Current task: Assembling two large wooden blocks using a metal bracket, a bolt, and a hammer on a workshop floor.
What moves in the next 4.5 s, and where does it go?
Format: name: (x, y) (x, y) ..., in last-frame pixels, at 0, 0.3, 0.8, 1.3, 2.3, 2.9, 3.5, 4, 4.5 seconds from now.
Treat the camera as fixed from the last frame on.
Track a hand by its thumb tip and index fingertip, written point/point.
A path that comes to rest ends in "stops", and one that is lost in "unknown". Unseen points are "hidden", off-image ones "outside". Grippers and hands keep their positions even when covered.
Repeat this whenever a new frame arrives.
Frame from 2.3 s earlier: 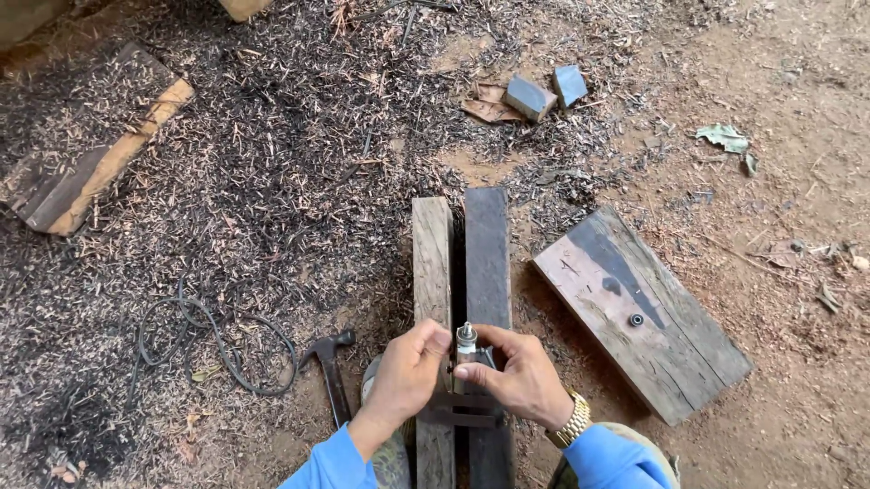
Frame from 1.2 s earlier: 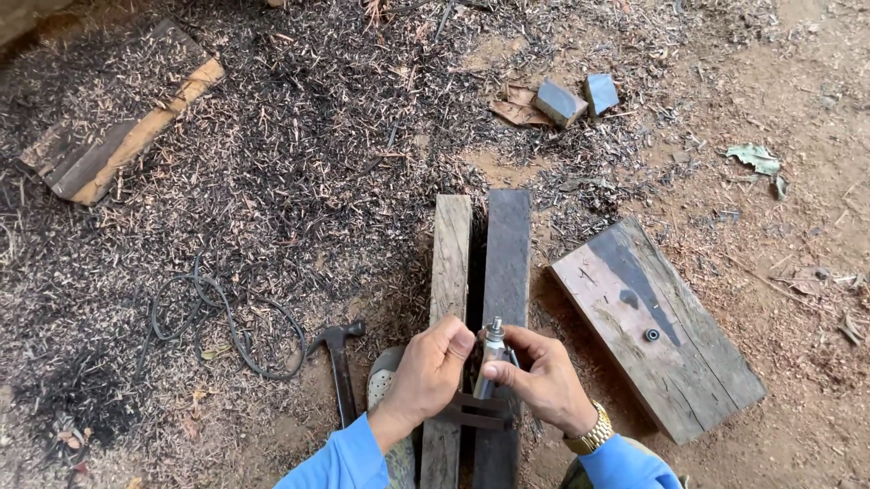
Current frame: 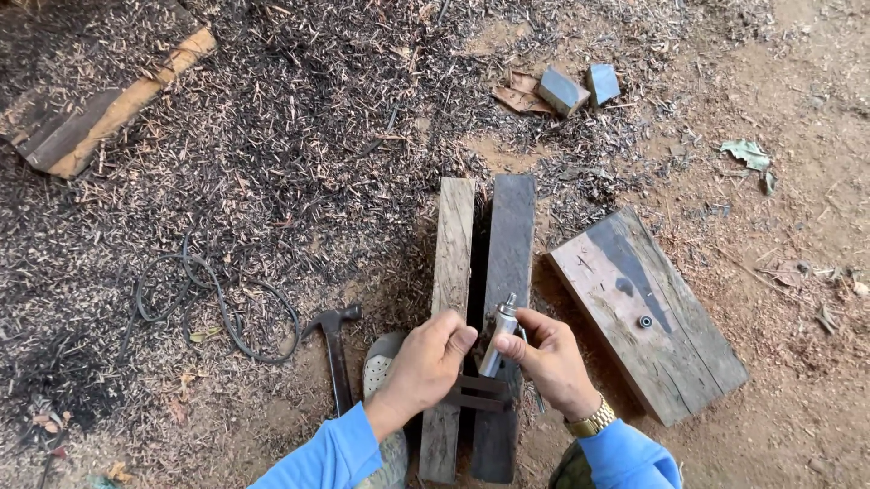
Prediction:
silver cylindrical metal housing with threaded shaft: (500, 338) (498, 338) (500, 337) (475, 356) (471, 350) (474, 354) (473, 359) (468, 352) (467, 350)
left hand: (473, 330)/(458, 338) (473, 346)/(463, 348) (481, 347)/(463, 351) (475, 333)/(484, 328) (472, 329)/(481, 320) (477, 335)/(481, 322) (476, 337)/(481, 326) (466, 330)/(474, 320) (466, 329)/(474, 319)
right hand: (498, 341)/(495, 323) (497, 339)/(496, 322) (503, 330)/(495, 318) (494, 363)/(501, 326) (492, 339)/(500, 336) (494, 342)/(498, 346) (493, 343)/(499, 348) (482, 364)/(489, 357) (482, 360)/(492, 357)

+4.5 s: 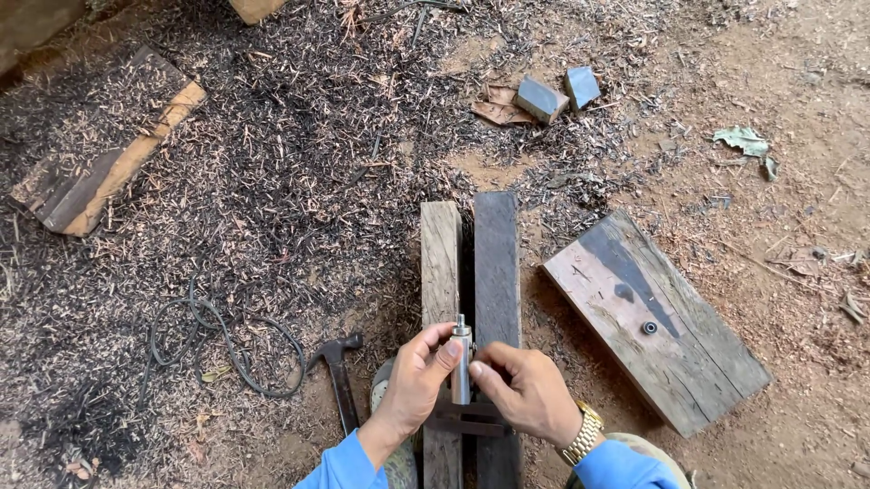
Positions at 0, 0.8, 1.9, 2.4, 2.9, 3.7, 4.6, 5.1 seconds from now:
left hand: (457, 342)/(466, 331) (455, 340)/(464, 326) (446, 337)/(460, 330) (446, 339)/(459, 333) (447, 338)/(456, 328) (434, 339)/(460, 327) stops
right hand: (475, 371)/(486, 367) (477, 374)/(483, 373) (473, 395)/(478, 375) (473, 388)/(480, 377) (474, 386)/(478, 379) (470, 397)/(471, 374) (469, 405)/(470, 386) (467, 403)/(475, 386)

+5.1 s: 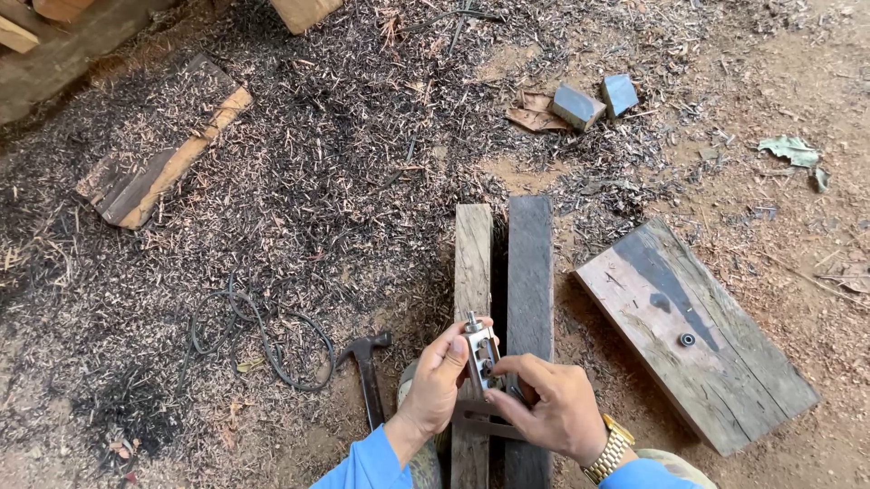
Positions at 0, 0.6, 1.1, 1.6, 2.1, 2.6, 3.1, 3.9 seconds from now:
silver cylindrical metal housing with threaded shaft: (481, 356) (483, 360) (486, 361) (489, 351) (484, 353) (484, 357) (487, 363) (497, 370)
thin metal rod: hidden hidden hidden hidden (566, 348) (560, 359) (567, 353) (531, 341)
long dark wooden block: (530, 345) (530, 345) (530, 345) (530, 345) (530, 345) (523, 356) (526, 362) (516, 348)
left hand: (460, 334)/(487, 323) (468, 341)/(485, 327) (482, 357)/(489, 330) (500, 374)/(489, 335) (493, 372)/(484, 332) (491, 378)/(482, 335) (492, 385)/(484, 344) (499, 396)/(475, 339)
right hand: (491, 394)/(499, 377) (494, 382)/(503, 366) (503, 375)/(507, 350) (540, 336)/(533, 347) (538, 348)/(546, 318) (520, 376)/(555, 320) (533, 367)/(555, 327) (508, 382)/(495, 344)

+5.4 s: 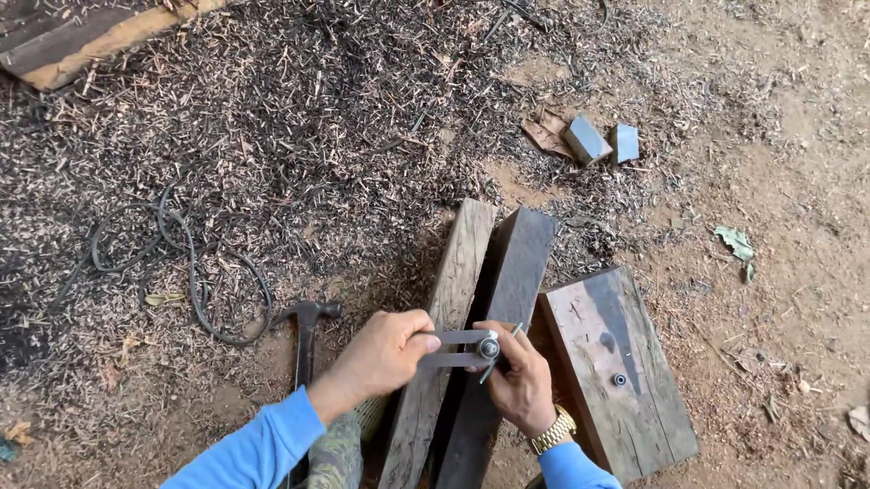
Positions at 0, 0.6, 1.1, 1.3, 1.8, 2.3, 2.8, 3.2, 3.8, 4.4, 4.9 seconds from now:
silver cylindrical metal housing with threaded shaft: (491, 350) (486, 353) (478, 348) (477, 349) (481, 354) (477, 354) (479, 365) (471, 347) (471, 360) (468, 349) (468, 344)
claw hammer with dark handle: (304, 353) (304, 353) (304, 353) (313, 343) (349, 340) (392, 386) (391, 393) (393, 388) (387, 393) (376, 392) (393, 384)
thin metal rod: (499, 355) (516, 361) (509, 369) (507, 369) (506, 371) (499, 374) (500, 387) (499, 385) (497, 382) (494, 371) (491, 378)
left hand: (435, 336)/(427, 339) (442, 366)/(450, 318) (323, 361)/(289, 347) (325, 349)/(302, 341) (348, 372)/(351, 334) (392, 413)/(449, 368) (399, 414)/(456, 363) (401, 413)/(461, 366) (394, 413)/(451, 367) (376, 419)/(436, 376) (401, 421)/(458, 376)
right hand: (479, 360)/(479, 326) (474, 382)/(489, 332) (470, 372)/(490, 322) (466, 374)/(486, 325) (470, 378)/(484, 333) (467, 377)/(487, 339) (465, 382)/(485, 339) (468, 378)/(479, 355) (464, 381)/(477, 343) (474, 377)/(482, 336) (466, 381)/(472, 350)

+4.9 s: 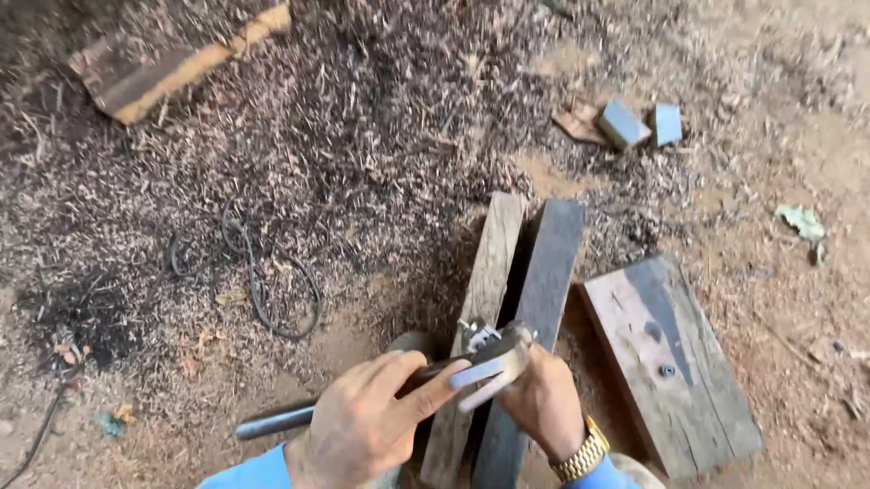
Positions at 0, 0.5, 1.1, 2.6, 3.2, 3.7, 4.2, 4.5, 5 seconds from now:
silver cylindrical metal housing with threaded shaft: (485, 342) (480, 356) (487, 350) (499, 369) (514, 358) (520, 368) (513, 377) (512, 378) (513, 369)
flat slotted metal bracket: hidden hidden hidden (489, 362) (513, 363) (515, 375) (509, 381) (509, 382) (509, 373)
claw hammer with dark handle: (415, 382) (401, 389) (392, 399) (351, 356) stops
thin metal rod: (510, 374) (507, 381) (511, 370) (533, 394) (589, 381) (579, 379) (582, 385) (585, 384) (591, 385)
long dark wooden block: (533, 341) (533, 341) (533, 341) (533, 341) (533, 341) (533, 341) (549, 364) (551, 360) (553, 355)
left hand: (416, 410)/(463, 363) (407, 405)/(456, 358) (396, 420)/(445, 381) (426, 373)/(392, 301) (507, 383)/(510, 342) (500, 386)/(515, 349) (494, 411)/(513, 345) (497, 398)/(500, 355) (506, 405)/(479, 324)
right hand: (485, 378)/(489, 348) (476, 383)/(486, 350) (490, 377)/(495, 343) (505, 390)/(499, 372) (558, 363)/(566, 373) (546, 370)/(570, 378) (547, 371)/(572, 383) stops

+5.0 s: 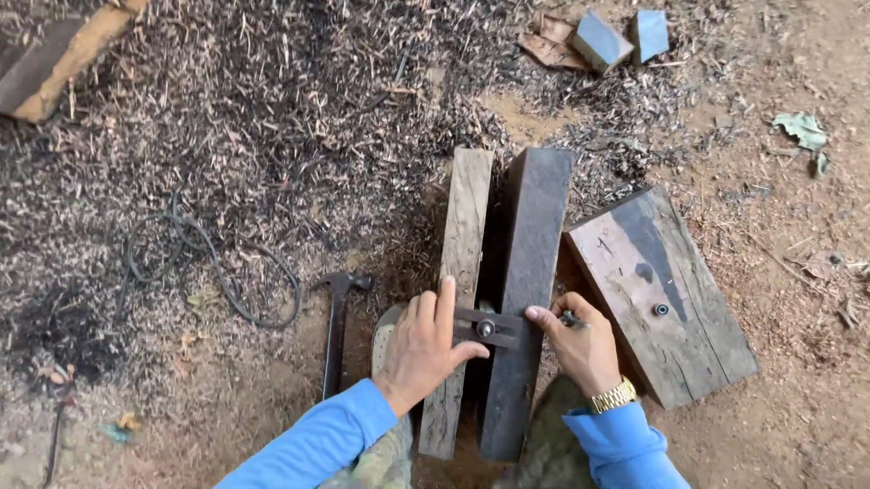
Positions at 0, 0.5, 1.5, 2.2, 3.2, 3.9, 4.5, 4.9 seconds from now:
flat slotted metal bracket: (484, 327) (463, 321) (473, 329) (462, 335) (452, 321) (450, 305) stops
claw hammer with dark handle: (336, 323) (327, 324) (353, 405) (364, 375) (363, 445) (379, 381) (381, 380) (382, 374)
thin metal rod: (571, 321) (548, 351) (529, 319) (505, 338) hidden hidden hidden hidden
long dark wooden block: (526, 304) (504, 311) stops
left hand: (485, 360)/(444, 281) (352, 333)/(314, 329) (361, 417)/(348, 390) (375, 391)/(360, 370) (366, 468)/(357, 436) (381, 393)/(348, 384) (387, 398)/(361, 380) (393, 391)/(362, 379)
right hand: (530, 311)/(554, 325) (525, 339)/(514, 321) (513, 325)/(507, 314) (499, 336)/(488, 323) (484, 347)/(460, 329) (486, 349)/(462, 324) (500, 322)/(493, 316) (497, 326)/(484, 321)

